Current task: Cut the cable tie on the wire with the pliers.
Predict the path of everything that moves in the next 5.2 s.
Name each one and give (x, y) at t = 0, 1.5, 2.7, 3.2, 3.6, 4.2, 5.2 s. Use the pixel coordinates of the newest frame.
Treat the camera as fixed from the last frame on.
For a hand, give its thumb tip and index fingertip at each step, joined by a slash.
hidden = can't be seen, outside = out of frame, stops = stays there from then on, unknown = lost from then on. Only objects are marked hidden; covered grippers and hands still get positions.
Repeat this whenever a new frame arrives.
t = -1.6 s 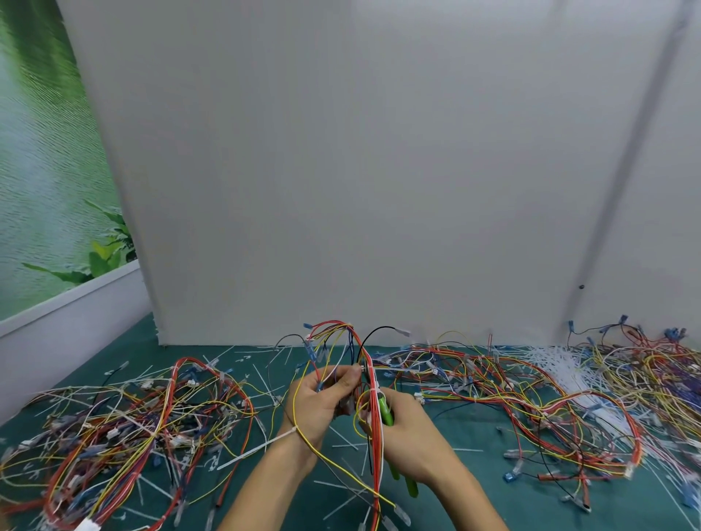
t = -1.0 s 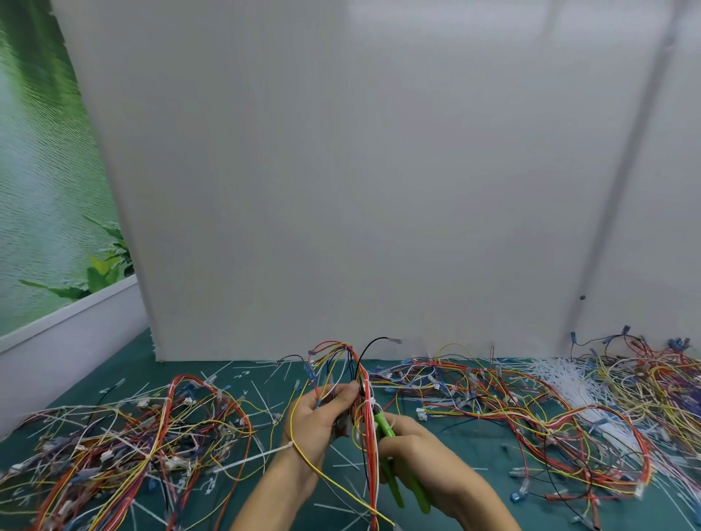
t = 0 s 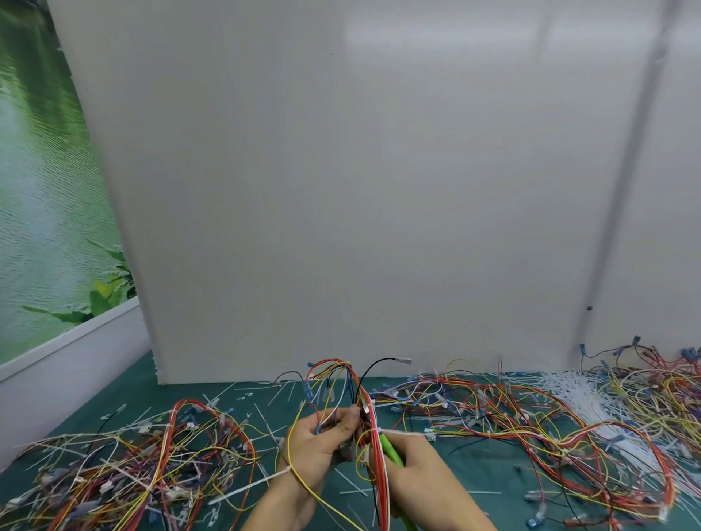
multicolored wire harness with cable ties: (365, 418) (367, 420) (368, 429) stops
right hand: (363, 446)/(353, 464) (369, 465)/(372, 479) (368, 458)/(367, 478) (367, 455)/(368, 481) (367, 466)/(375, 481) (368, 461)/(372, 476) (362, 453)/(368, 476)

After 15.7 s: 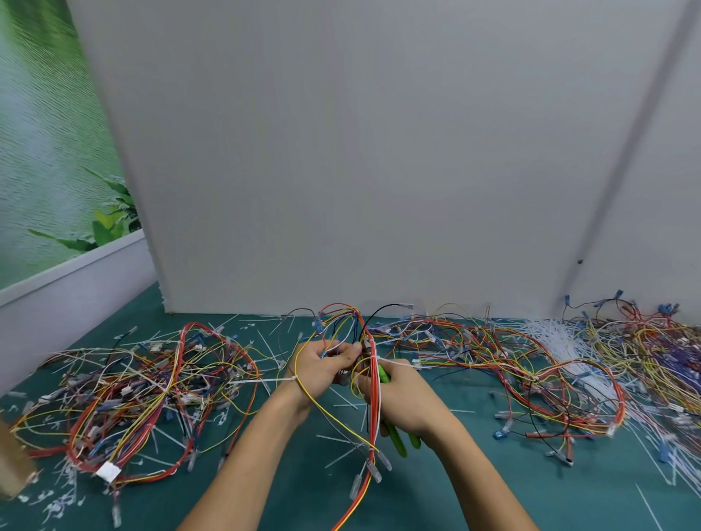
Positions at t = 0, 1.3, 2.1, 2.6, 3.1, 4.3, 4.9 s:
left hand: (360, 346)/(356, 361) (358, 344)/(358, 357) (358, 342)/(360, 355) (360, 344)/(359, 357) (358, 341)/(362, 353) (358, 343)/(362, 354) (361, 342)/(365, 348)

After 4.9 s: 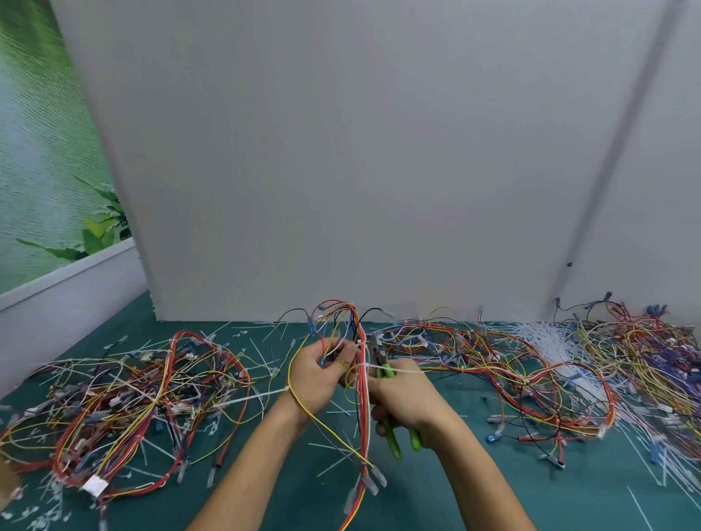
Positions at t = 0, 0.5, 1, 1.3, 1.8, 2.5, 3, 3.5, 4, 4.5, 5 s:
multicolored wire harness with cable ties: (358, 355) (343, 354) (350, 354) (353, 354) (343, 363) (352, 362) (353, 354) (351, 358) (348, 357) (307, 334) (339, 347)
green-handled cutting pliers: (387, 378) (391, 373) (398, 358) (400, 356) (390, 368) (388, 372) (395, 362) (392, 363) (392, 361) (467, 346) (418, 354)
left hand: (353, 348)/(357, 354) (342, 339)/(344, 351) (346, 344)/(350, 356) (349, 347)/(351, 356) (358, 348)/(339, 373) (362, 348)/(365, 355) (360, 359)/(359, 356) (363, 365)/(369, 356) (359, 365)/(367, 358) (308, 327)/(313, 324) (349, 339)/(347, 334)
right hand: (351, 380)/(363, 389) (360, 362)/(366, 379) (369, 341)/(369, 353) (372, 342)/(371, 351) (360, 352)/(373, 374) (358, 358)/(361, 376) (365, 354)/(370, 363) (357, 349)/(366, 372) (360, 349)/(365, 369) (436, 332)/(449, 341) (407, 341)/(394, 341)

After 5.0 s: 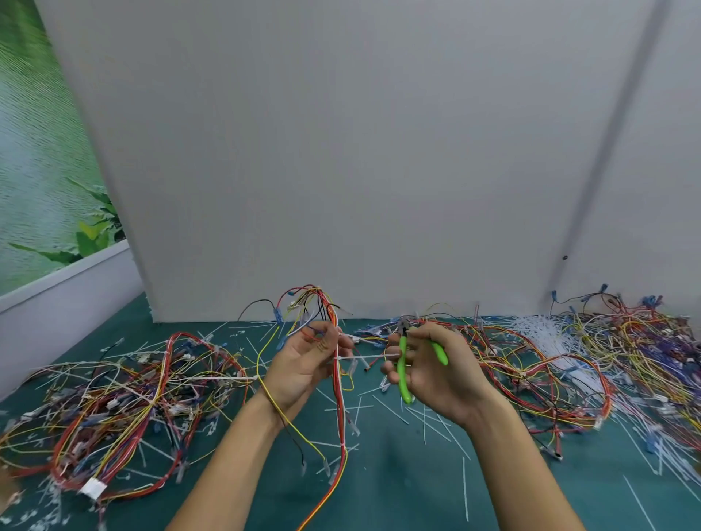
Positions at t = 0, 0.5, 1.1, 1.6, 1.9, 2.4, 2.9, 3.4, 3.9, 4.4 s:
green-handled cutting pliers: (414, 350) (385, 362) (382, 364) (382, 360) (377, 364) (372, 369) (369, 368) (372, 371) (368, 370) (367, 378)
left hand: (344, 337)/(343, 332) (336, 336)/(335, 326) (349, 342)/(347, 332) (343, 329)/(346, 343) (345, 338)/(347, 346) (342, 339)/(343, 346) (340, 337)/(341, 344) (345, 343)/(344, 351) (341, 340)/(345, 352) (345, 346)/(347, 359)
right hand: (403, 337)/(390, 338) (388, 366)/(350, 366) (379, 365)/(360, 367) (376, 357)/(353, 357) (367, 365)/(370, 369) (359, 369)/(360, 374) (356, 373)/(358, 380) (356, 372)/(360, 379) (357, 375)/(358, 383) (360, 380)/(357, 385)

